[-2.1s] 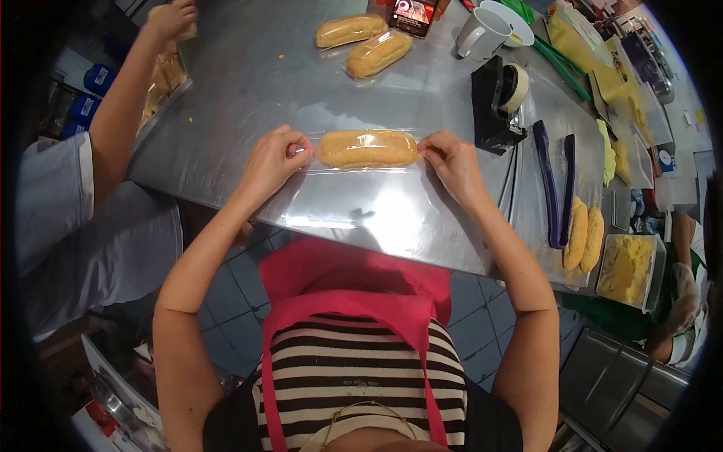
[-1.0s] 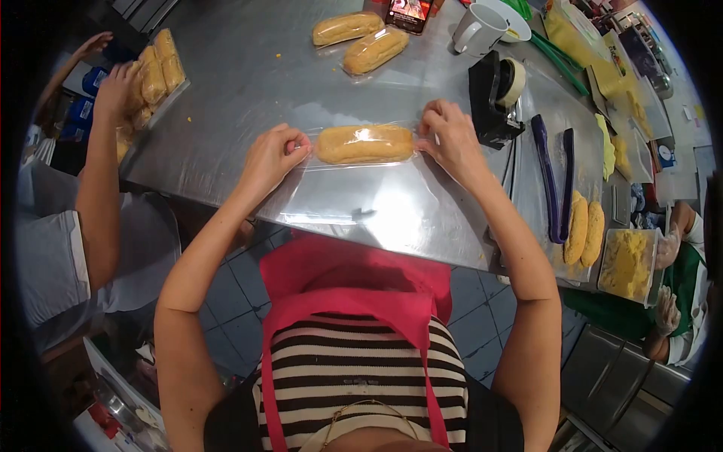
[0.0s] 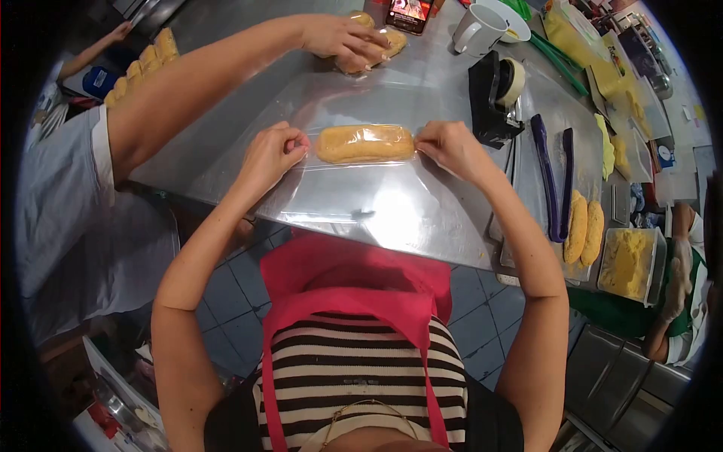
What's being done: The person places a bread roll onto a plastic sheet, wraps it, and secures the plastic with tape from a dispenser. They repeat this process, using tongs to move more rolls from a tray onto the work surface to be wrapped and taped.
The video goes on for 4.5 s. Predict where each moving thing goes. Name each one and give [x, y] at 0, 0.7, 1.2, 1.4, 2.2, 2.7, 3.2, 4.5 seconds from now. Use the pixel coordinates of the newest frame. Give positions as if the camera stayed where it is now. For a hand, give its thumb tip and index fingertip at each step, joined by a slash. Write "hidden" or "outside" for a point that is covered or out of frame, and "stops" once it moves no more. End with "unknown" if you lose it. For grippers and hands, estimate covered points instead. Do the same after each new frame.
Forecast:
bread roll wrapped in clear plastic: [365, 144] [364, 143] [364, 143] [366, 143] [365, 142] [365, 142] [366, 143] [386, 148]
left hand: [302, 150]/[300, 145] [303, 159]/[306, 151] [308, 146]/[303, 138] [309, 150]/[305, 144] [309, 147]/[297, 137] [306, 149]/[305, 144] [312, 148]/[305, 141] [331, 169]/[334, 151]
right hand: [424, 147]/[423, 142] [420, 146]/[423, 140] [420, 145]/[423, 140] [420, 145]/[423, 139] [419, 144]/[422, 138] [418, 143]/[422, 139] [423, 153]/[418, 142] [429, 140]/[431, 117]

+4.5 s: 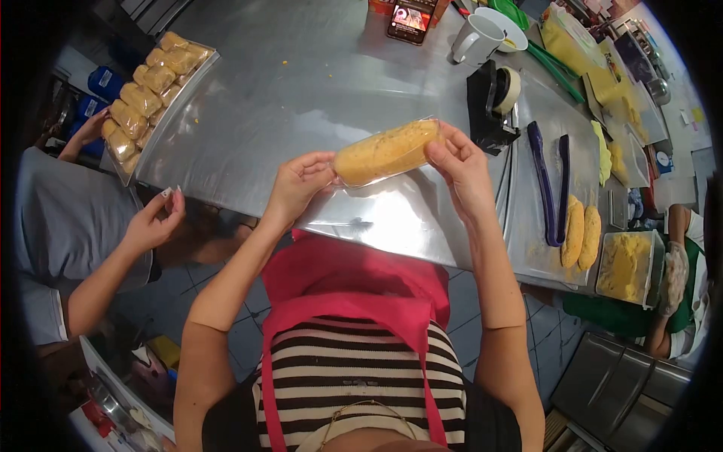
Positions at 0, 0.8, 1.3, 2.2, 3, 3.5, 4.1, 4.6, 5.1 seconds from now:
bread roll wrapped in clear plastic: [386, 153] [383, 132] [394, 125] [383, 166] stops
left hand: [333, 172]/[336, 156] [330, 127]/[347, 111] [352, 88]/[371, 115] [391, 189]/[380, 119] unknown
right hand: [428, 144]/[430, 124] [434, 133]/[410, 127] [415, 142]/[419, 102] [530, 125]/[523, 123] [510, 144]/[514, 145] [385, 194]/[385, 182] [524, 125]/[535, 107] [534, 117]/[517, 115] [520, 148]/[526, 145]

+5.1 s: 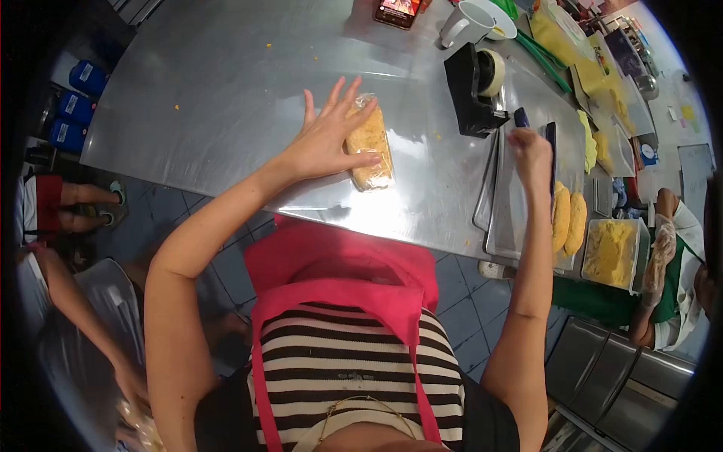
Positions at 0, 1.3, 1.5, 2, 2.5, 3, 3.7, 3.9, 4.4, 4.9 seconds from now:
bread roll wrapped in clear plastic: [368, 145] [369, 145] [370, 147] [368, 148] [239, 121] [174, 101] stops
golden bread roll: [561, 217] [561, 217] [561, 217] [561, 217] [561, 217] [561, 217] [560, 215] [574, 199] [368, 125] [348, 131]
purple tongs: [547, 169] [547, 169] [547, 169] [547, 169] [547, 169] [538, 156] [557, 235] [571, 226] [405, 130] [385, 131]
left hand: [376, 163]/[369, 101] [344, 102]/[352, 97] [335, 99]/[346, 92] [323, 114]/[333, 98] [238, 128]/[221, 105] [157, 96]/[150, 80] [222, 93]/[228, 78] [235, 111]/[237, 91] [280, 147]/[274, 101] [280, 145]/[275, 100]
right hand: [508, 133]/[513, 131] [363, 116]/[377, 91] [367, 123]/[382, 97] [400, 172]/[415, 149] [464, 163]/[484, 119] [526, 174]/[558, 166] [554, 256]/[570, 252] [566, 252]/[580, 240] [437, 159]/[434, 112] [413, 156]/[406, 113]

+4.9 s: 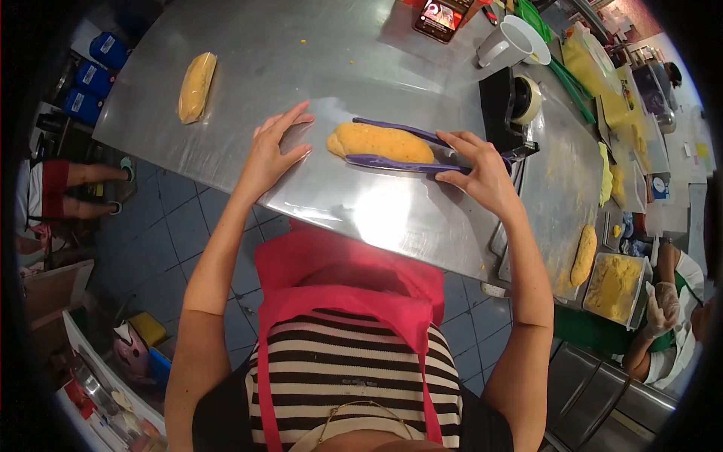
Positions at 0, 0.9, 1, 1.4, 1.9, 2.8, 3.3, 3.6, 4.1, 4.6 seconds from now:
purple tongs: [420, 150] [581, 190] [565, 202] [565, 212] stops
clear plastic sheet: [371, 162] [371, 162] [371, 162] [371, 162] [373, 154] [374, 153] [376, 145] stops
left hand: [308, 149]/[308, 101] [276, 117]/[276, 87] [291, 126]/[294, 99] [382, 214]/[387, 205] [388, 225]/[389, 204] [387, 207]/[388, 200] [398, 189]/[391, 185] [392, 205]/[388, 201] [386, 202]/[385, 202] [385, 203]/[388, 200]
right hand: [443, 178]/[442, 134] [572, 214]/[591, 208] [566, 215]/[584, 206] [436, 218]/[437, 206] [433, 209]/[436, 207] [468, 166]/[457, 176] [440, 101]/[452, 77] [444, 123]/[453, 96] [440, 174]/[451, 144] [438, 166]/[453, 141]

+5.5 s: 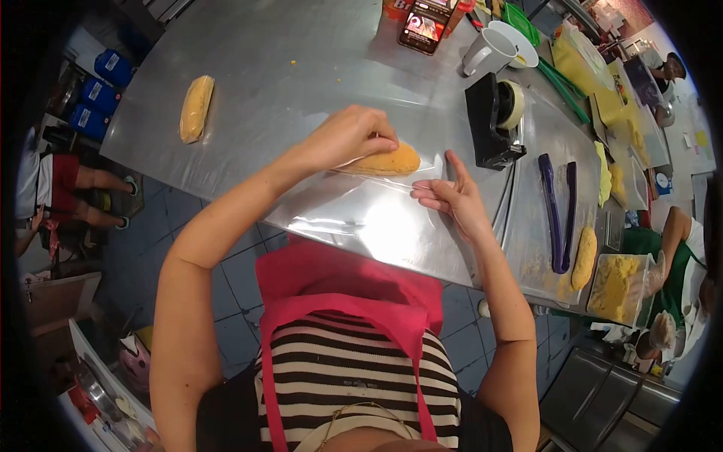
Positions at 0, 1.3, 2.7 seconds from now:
clear plastic sheet: [378, 162] [386, 142] [366, 157]
left hand: [394, 146]/[391, 143] [390, 150]/[387, 144] [386, 134]/[382, 127]
right hand: [435, 180]/[450, 156] [435, 118]/[433, 101] [427, 163]/[420, 156]

